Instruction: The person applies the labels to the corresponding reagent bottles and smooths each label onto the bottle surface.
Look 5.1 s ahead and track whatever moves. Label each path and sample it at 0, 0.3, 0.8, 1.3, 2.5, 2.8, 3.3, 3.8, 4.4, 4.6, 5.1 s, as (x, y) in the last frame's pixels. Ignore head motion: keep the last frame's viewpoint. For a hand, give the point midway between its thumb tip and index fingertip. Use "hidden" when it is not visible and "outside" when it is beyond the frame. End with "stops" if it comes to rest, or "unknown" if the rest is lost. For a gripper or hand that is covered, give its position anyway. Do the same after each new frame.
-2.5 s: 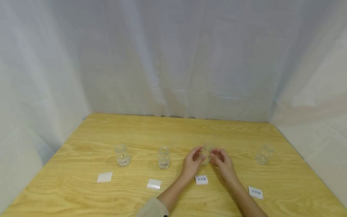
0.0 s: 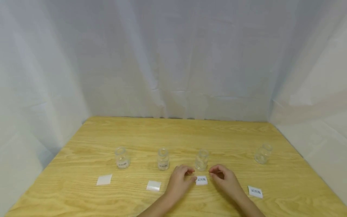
white printed label: (201, 180) (201, 180) (201, 180) (201, 180) (206, 177) (206, 177) (207, 178) (202, 178) (204, 177) (205, 176) (206, 173)
left hand: (190, 172) (191, 176) (192, 178) (192, 178) (197, 176) (198, 176) (199, 177) (197, 176) (197, 175) (195, 174) (191, 170)
right hand: (204, 170) (199, 176) (199, 177) (199, 177) (203, 169) (203, 168) (202, 169) (198, 175) (200, 173) (202, 171) (204, 170)

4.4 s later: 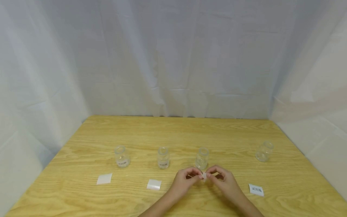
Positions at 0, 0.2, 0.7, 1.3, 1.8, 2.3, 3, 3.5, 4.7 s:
white printed label: (204, 176) (205, 174) (206, 172) (207, 168) (212, 164) (211, 165) (208, 170) stops
glossy white label backing paper: hidden hidden (199, 173) (195, 168) (204, 189) (202, 189) stops
left hand: (197, 173) (196, 172) (191, 168) (185, 165) (194, 181) (191, 183) (197, 174) (202, 174) (195, 169)
right hand: (201, 172) (202, 170) (205, 168) (208, 165) (213, 161) (212, 162) (209, 167) (204, 170) (205, 167)

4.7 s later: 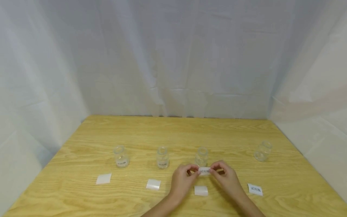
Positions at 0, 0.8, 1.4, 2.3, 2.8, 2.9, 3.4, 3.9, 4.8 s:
white printed label: (204, 171) (203, 166) stops
left hand: (195, 168) (191, 158) stops
right hand: (204, 166) (202, 162) (203, 162) (202, 161) (203, 161) (204, 161) (203, 160) (199, 157) (202, 160)

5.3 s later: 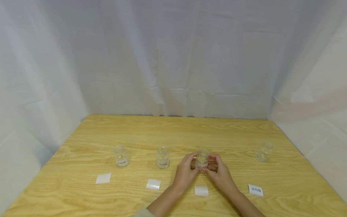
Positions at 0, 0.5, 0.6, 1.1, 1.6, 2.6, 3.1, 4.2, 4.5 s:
left hand: (195, 159) (196, 159) (196, 159) (195, 159) (195, 159) (197, 160) (195, 160) (193, 155) (210, 151)
right hand: (199, 161) (202, 161) (202, 161) (200, 161) (200, 161) (201, 160) (201, 161) (206, 158) (229, 149)

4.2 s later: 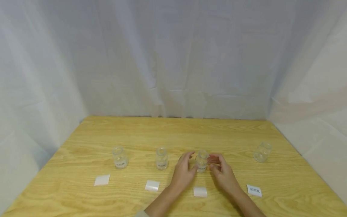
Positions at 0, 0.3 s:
left hand: (191, 156) (208, 152)
right hand: (205, 158) (228, 149)

